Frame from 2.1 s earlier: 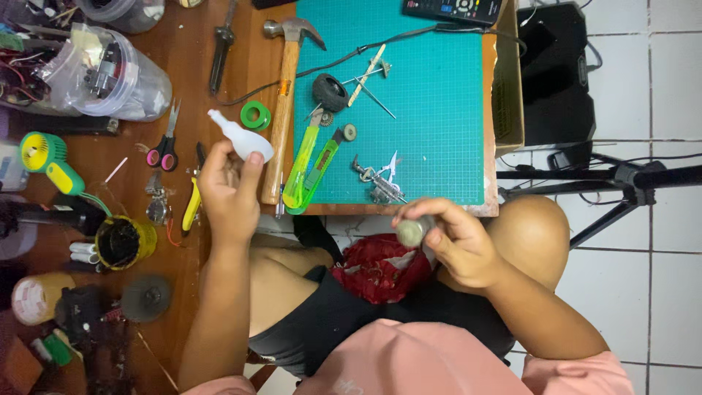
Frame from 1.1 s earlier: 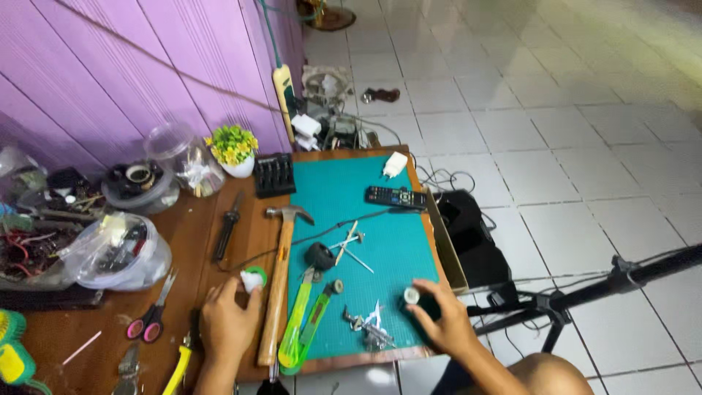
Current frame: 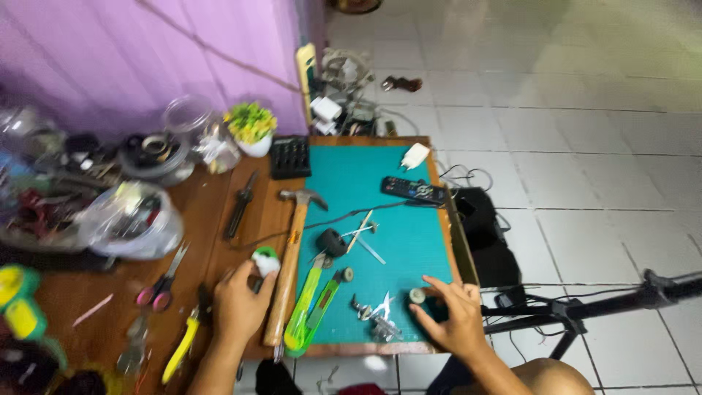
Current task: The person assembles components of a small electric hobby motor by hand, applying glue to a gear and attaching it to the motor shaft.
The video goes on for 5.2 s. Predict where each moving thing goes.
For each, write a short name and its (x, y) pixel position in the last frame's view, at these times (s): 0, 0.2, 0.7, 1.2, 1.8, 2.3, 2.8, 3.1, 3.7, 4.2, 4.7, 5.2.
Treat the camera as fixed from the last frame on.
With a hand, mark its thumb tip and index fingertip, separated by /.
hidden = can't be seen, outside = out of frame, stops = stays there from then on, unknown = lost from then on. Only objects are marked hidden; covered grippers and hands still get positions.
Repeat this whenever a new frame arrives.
silver motor with beige gear: (418, 297) (418, 291) (418, 292) (419, 289) (419, 291) (422, 288) (420, 283) (415, 288) (418, 284) (418, 288) (409, 309) (410, 310)
left hand: (273, 271)/(261, 269) (275, 262)/(264, 259) (277, 263)/(265, 258) (269, 271)/(254, 252) outside unknown
right hand: (412, 308)/(424, 275) (414, 301)/(426, 270) (416, 300)/(428, 268) (411, 300)/(424, 267) (412, 299)/(427, 269) (413, 301)/(427, 271) (411, 296)/(426, 266) (409, 298)/(424, 265) (417, 297)/(430, 263) (414, 299)/(422, 264) (416, 316)/(408, 301) (419, 307)/(404, 305)

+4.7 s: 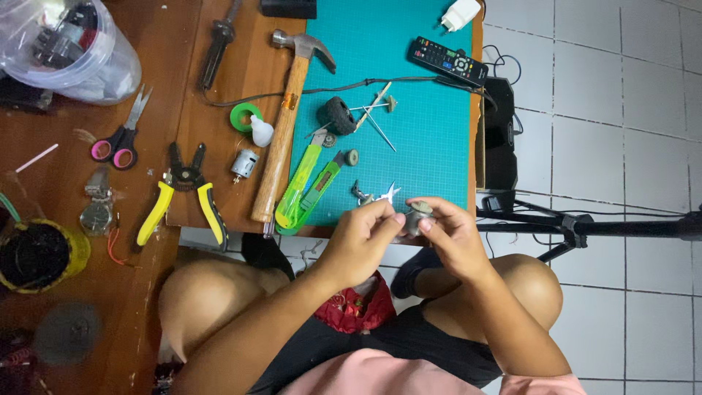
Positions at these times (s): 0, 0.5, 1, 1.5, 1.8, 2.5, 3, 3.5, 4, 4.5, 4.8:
silver motor with beige gear: (417, 217) (421, 221) (448, 201) (461, 193) (447, 198) (407, 232) (413, 230) (413, 230) (411, 235) (411, 231) (412, 230)
left hand: (403, 219)/(394, 232) (413, 224)/(387, 243) (405, 234)/(393, 245) (348, 239)/(338, 208) (398, 275)/(396, 199) (416, 249)/(406, 218) (400, 243)/(405, 212) (399, 242)/(402, 213) (398, 245)/(402, 214) (395, 240)/(386, 205) (377, 224)/(372, 195)
right hand: (420, 223)/(411, 204) (430, 217)/(409, 210) (452, 213)/(431, 204) (498, 182)/(449, 171) (460, 200)/(435, 174) (414, 240)/(415, 205) (411, 244)/(420, 215) (409, 246)/(418, 216) (409, 249)/(415, 219) (411, 242)/(416, 215) (412, 241)/(416, 214)

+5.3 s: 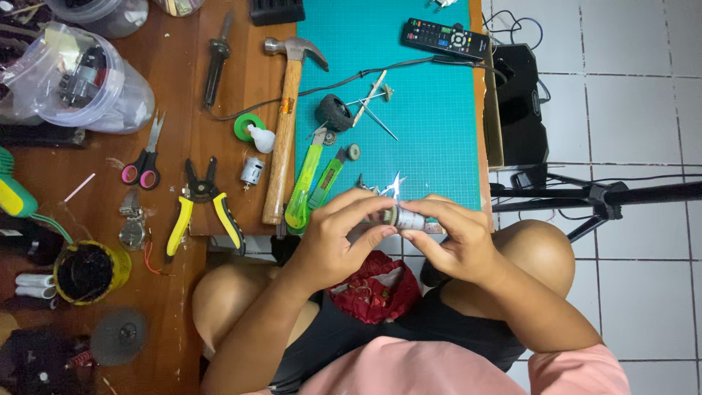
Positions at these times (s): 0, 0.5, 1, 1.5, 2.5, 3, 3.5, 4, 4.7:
silver motor with beige gear: (406, 218) (406, 217) (404, 212) (404, 214) (404, 226) (407, 209) (410, 206) (416, 206) (417, 177)
left hand: (393, 230)/(392, 200) (391, 228)/(391, 199) (388, 224)/(376, 190) (391, 226)/(390, 199) (412, 241)/(401, 206) (411, 246)/(397, 206) (402, 256)/(390, 234) (404, 257)/(389, 237) (381, 231)/(366, 189)
right hand: (406, 232)/(407, 202) (407, 230)/(407, 200) (406, 226)/(407, 198) (405, 229)/(404, 198) (408, 228)/(404, 208) (411, 214)/(412, 191) (412, 216)/(412, 192) (419, 211)/(421, 189) (422, 195)/(422, 169)

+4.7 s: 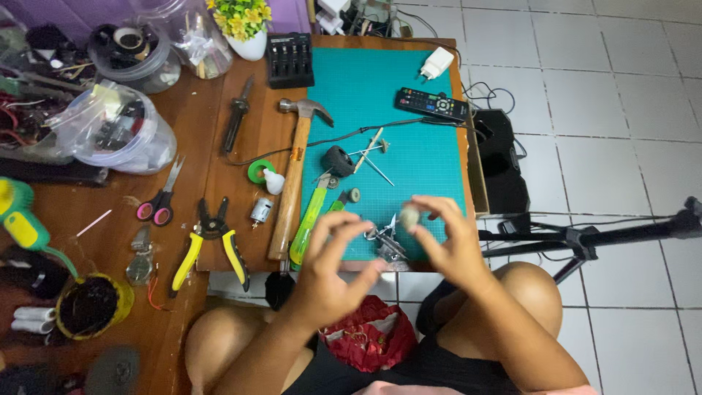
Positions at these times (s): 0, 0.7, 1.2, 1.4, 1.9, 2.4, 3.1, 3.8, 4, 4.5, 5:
silver motor with beige gear: (410, 217) (426, 215) (432, 208) (446, 199) (439, 199) (415, 215) (387, 245) (335, 213) (336, 215) (325, 213) (303, 210)
metal axle with small gear: (373, 148) (373, 148) (373, 148) (373, 148) (373, 148) (373, 148) (373, 148) (373, 148) (380, 155) (389, 150) (392, 160)
left hand: (379, 262)/(366, 224) (271, 216)/(255, 202) (261, 227)/(252, 211) (226, 237)/(197, 213) (165, 240)/(153, 221) (366, 280)/(360, 266) (376, 257)/(378, 239) (331, 221)/(344, 207) (332, 222)/(345, 209) (318, 223)/(333, 208) (296, 218)/(309, 205)
right hand: (415, 234)/(414, 210) (419, 226)/(428, 210) (424, 222)/(434, 209) (435, 209)/(441, 197) (443, 199)/(432, 192) (414, 229)/(417, 201) (399, 260)/(417, 244) (398, 164)/(405, 138) (393, 164)/(400, 141) (399, 150)/(403, 141) (401, 157)/(404, 144)

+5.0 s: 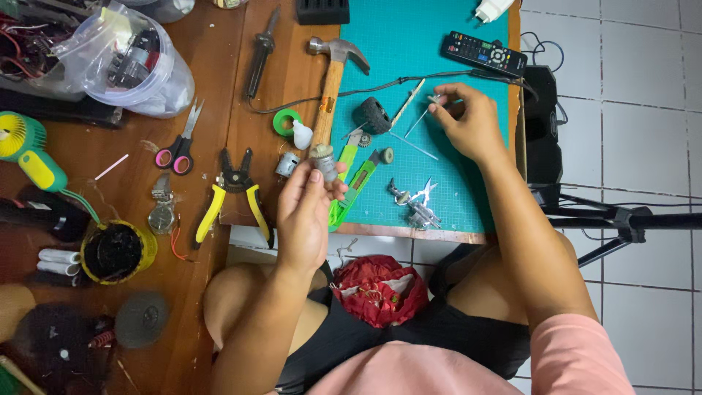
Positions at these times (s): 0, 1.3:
left hand: (315, 173)/(329, 158) (325, 189)/(338, 168)
right hand: (432, 107)/(437, 92) (363, 151)/(374, 138)

